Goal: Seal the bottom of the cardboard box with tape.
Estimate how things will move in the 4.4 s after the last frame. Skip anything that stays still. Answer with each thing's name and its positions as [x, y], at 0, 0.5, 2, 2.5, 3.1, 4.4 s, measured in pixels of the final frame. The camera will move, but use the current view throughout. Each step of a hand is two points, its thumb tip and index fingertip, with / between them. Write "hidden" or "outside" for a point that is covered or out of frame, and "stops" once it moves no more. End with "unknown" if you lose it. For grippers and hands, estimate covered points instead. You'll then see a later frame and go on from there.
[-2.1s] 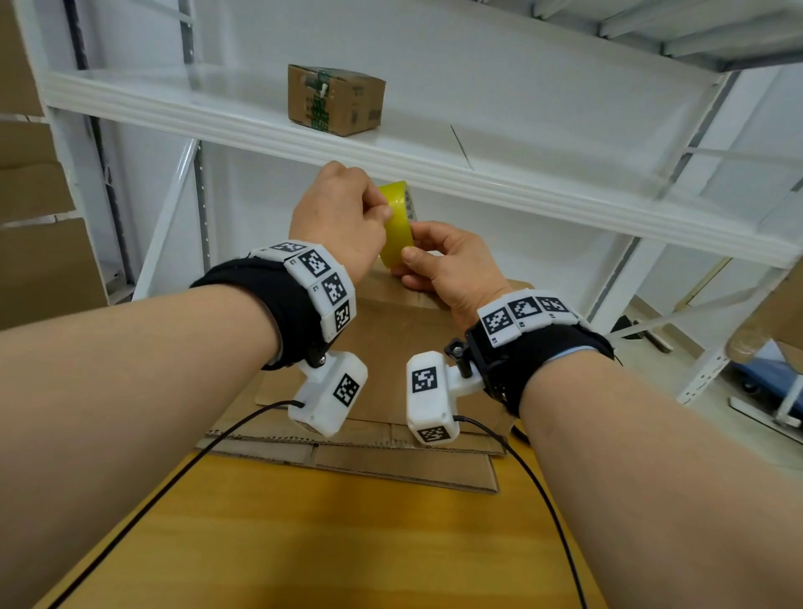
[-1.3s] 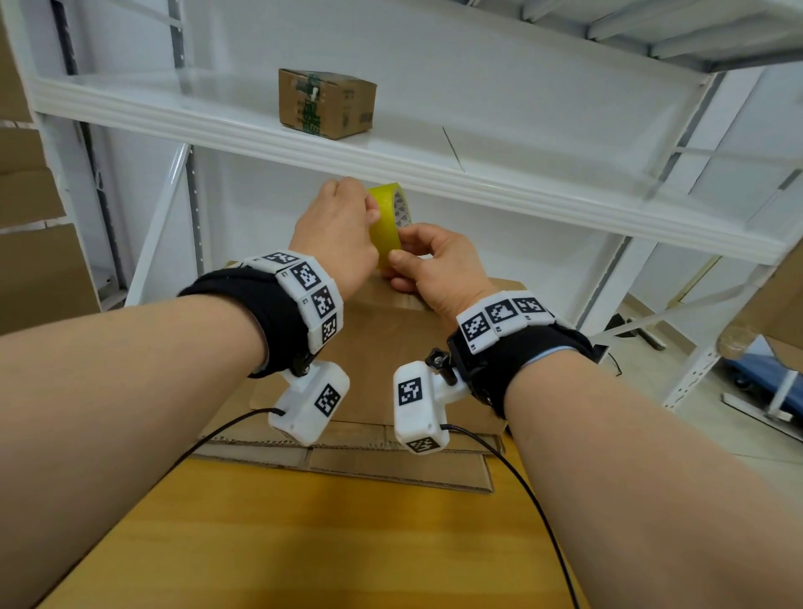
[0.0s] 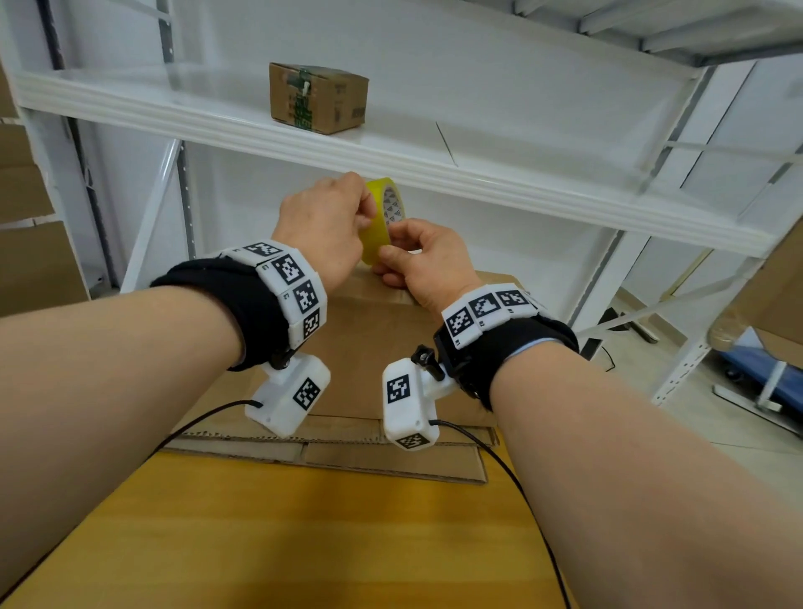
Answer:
yellow tape roll: [380, 219] [387, 221] [373, 216] [387, 219] [397, 222] [394, 200]
left hand: [362, 212]/[371, 208] [370, 208]/[381, 205] [381, 161]/[401, 109] [396, 206]/[390, 178] [400, 201]/[402, 194] [396, 189]/[398, 185]
right hand: [383, 252]/[377, 236] [386, 240]/[399, 219] [384, 195]/[382, 189] [398, 201]/[387, 184] [405, 209]/[389, 185] [396, 199]/[408, 178]

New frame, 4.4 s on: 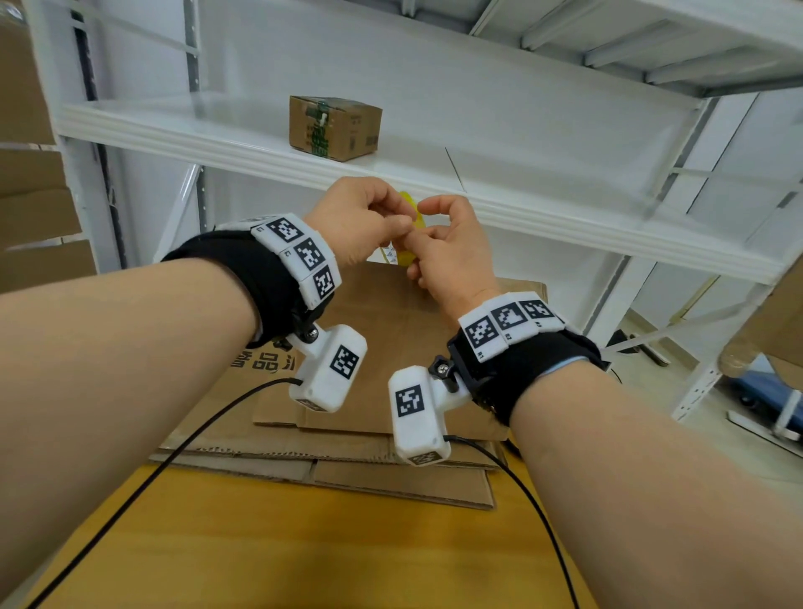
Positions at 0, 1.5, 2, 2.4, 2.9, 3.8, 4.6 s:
yellow tape roll: [406, 229] [400, 245] [402, 248] [400, 248] [398, 248] [401, 249] [391, 252]
left hand: [409, 219]/[411, 215] [387, 203]/[383, 204] [387, 204]/[386, 203] [389, 208]/[388, 207] [386, 232]/[382, 224] [384, 232]/[381, 230] [343, 216]/[351, 215]
right hand: [409, 228]/[421, 209] [388, 276]/[393, 266] [386, 279]/[395, 271] [385, 278]/[394, 270] [381, 282]/[389, 275] [383, 280]/[394, 282] [388, 281]/[416, 258]

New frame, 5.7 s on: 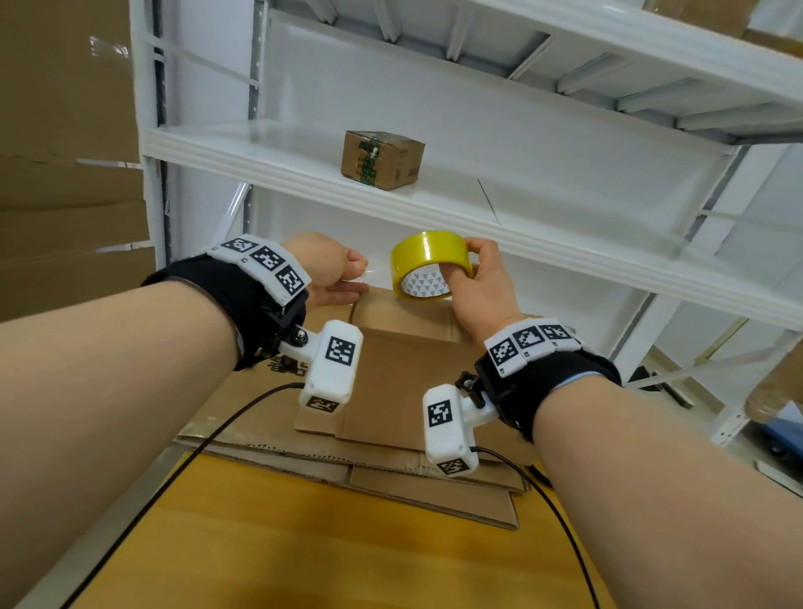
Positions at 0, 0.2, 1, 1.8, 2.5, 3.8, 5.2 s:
yellow tape roll: [430, 264] [406, 261] [395, 259] [401, 274] [393, 278] [388, 277] [421, 285]
left hand: [361, 269]/[366, 266] [350, 280]/[356, 276] [335, 269]/[343, 263] [348, 303]/[343, 303] [343, 320]/[341, 322] [339, 337]/[336, 354] [383, 319]/[377, 292]
right hand: [448, 259]/[458, 239] [417, 245]/[430, 245] [411, 261]/[410, 252] [402, 267]/[422, 263] [395, 268]/[419, 259] [385, 271]/[406, 260] [441, 290]/[428, 288]

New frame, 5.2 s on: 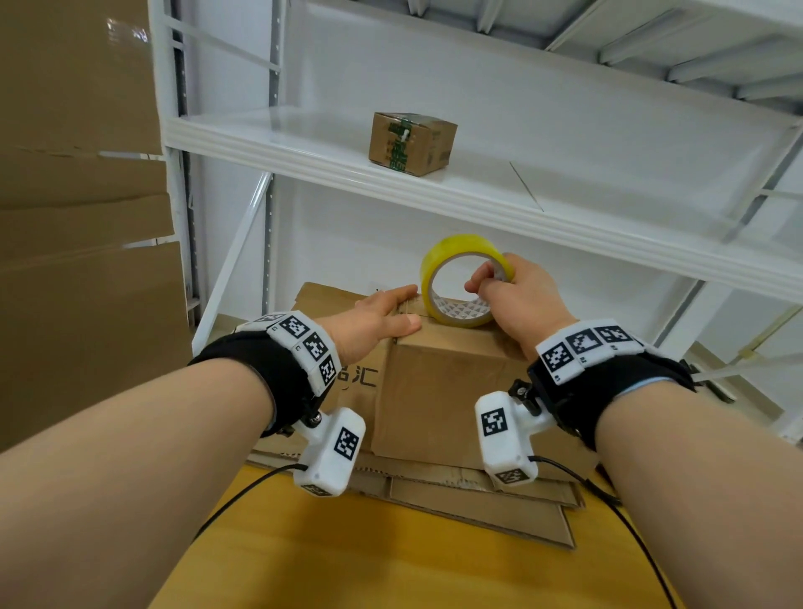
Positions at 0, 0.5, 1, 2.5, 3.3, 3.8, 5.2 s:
yellow tape roll: [464, 280] [463, 279] [451, 261] [467, 271] [530, 306] [534, 307] [537, 317]
plain brown cardboard box: [462, 383] [462, 383] [461, 377] [472, 399] [486, 415] [485, 415] [496, 425]
left hand: [425, 319]/[415, 289] [431, 379]/[423, 284] [411, 354]/[425, 272] [447, 343]/[442, 277] [471, 336]/[445, 299] [468, 335]/[450, 297] [500, 358]/[478, 309]
right hand: [488, 286]/[473, 284] [471, 291]/[471, 285] [455, 277]/[458, 281] [470, 291]/[475, 288] [538, 305]/[541, 306] [532, 313]/[544, 314] [568, 290]/[564, 294]

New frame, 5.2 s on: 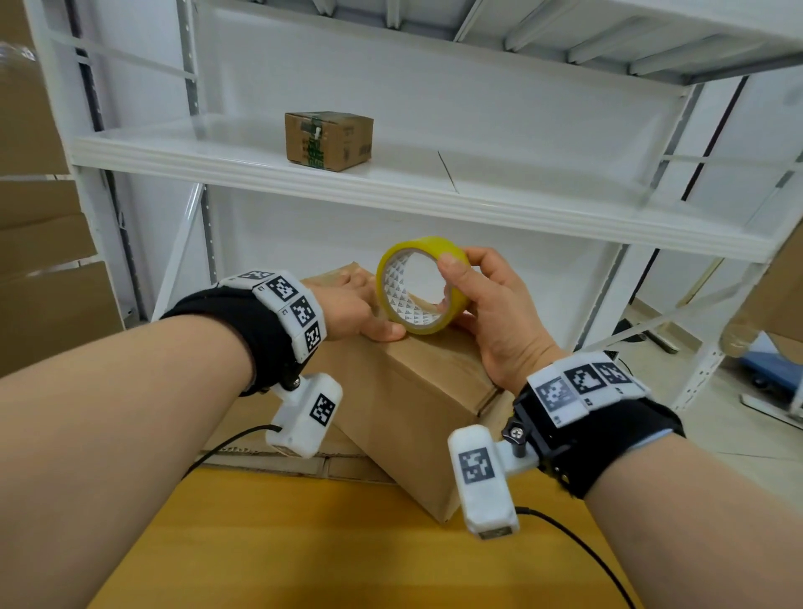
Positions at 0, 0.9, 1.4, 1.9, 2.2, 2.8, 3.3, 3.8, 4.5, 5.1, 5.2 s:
yellow tape roll: [423, 285] [446, 300] [442, 295] [479, 313] [485, 315] [512, 323] [498, 321] [464, 316] [499, 346] [473, 348] [477, 353]
plain brown cardboard box: [408, 389] [409, 391] [415, 393] [420, 391] [422, 394] [421, 393] [426, 395] [409, 385] [409, 391] [394, 383] [393, 384]
left hand: [405, 329]/[391, 288] [408, 330]/[408, 313] [413, 333]/[413, 296] [416, 333]/[398, 290] [426, 338]/[420, 331] [436, 345]/[420, 308] [449, 347]/[448, 325] [418, 348]/[424, 309] [425, 347]/[425, 306] [409, 349]/[391, 307] [413, 351]/[394, 308]
right hand: [442, 257]/[445, 262] [482, 246]/[447, 300] [483, 264]/[458, 290] [508, 254]/[501, 291] [524, 252]/[495, 321] [539, 257]/[541, 291] [541, 261]/[530, 304] [489, 270]/[453, 308] [511, 289]/[507, 308] [487, 281]/[475, 318] [486, 293]/[481, 319]

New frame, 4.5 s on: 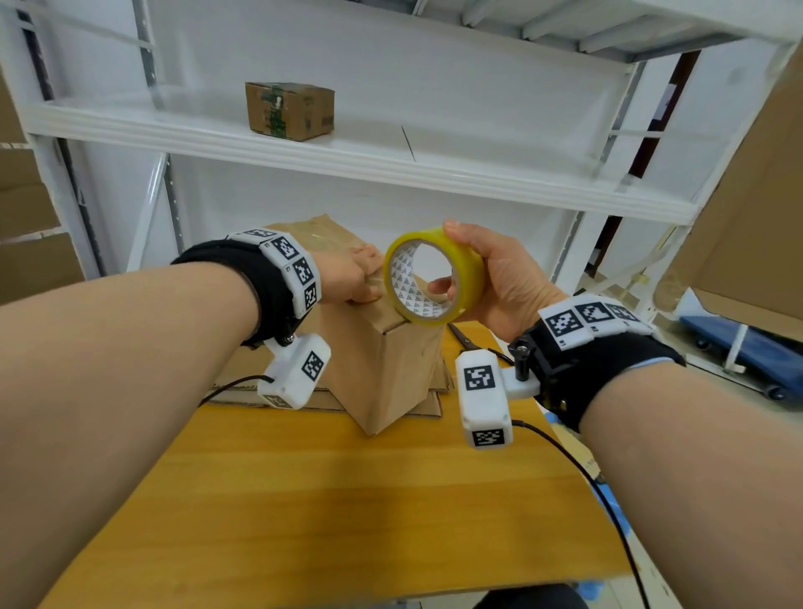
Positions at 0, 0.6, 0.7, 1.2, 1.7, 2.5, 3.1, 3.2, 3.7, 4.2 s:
yellow tape roll: [433, 276] [409, 277] [412, 280] [436, 346] [441, 349] [467, 398] [455, 415] [448, 419] [419, 413] [418, 416]
plain brown cardboard box: [366, 329] [352, 323] [352, 323] [351, 323] [350, 325] [357, 325] [362, 325] [363, 326] [364, 323] [368, 321]
left hand: [378, 288]/[380, 256] [364, 290]/[349, 258] [367, 291]/[352, 259] [363, 288]/[352, 253] [361, 298]/[352, 254] [358, 295]/[352, 256] [384, 289]/[355, 261] [382, 293]/[356, 265] [400, 300]/[372, 259] [417, 340]/[384, 255]
right hand: [440, 227]/[438, 244] [419, 218]/[412, 252] [419, 229]/[416, 251] [431, 296]/[414, 329] [414, 289]/[429, 336] [420, 349]/[442, 377] [405, 380]/[431, 397] [397, 383]/[426, 398] [387, 366]/[410, 396] [387, 365]/[409, 384]

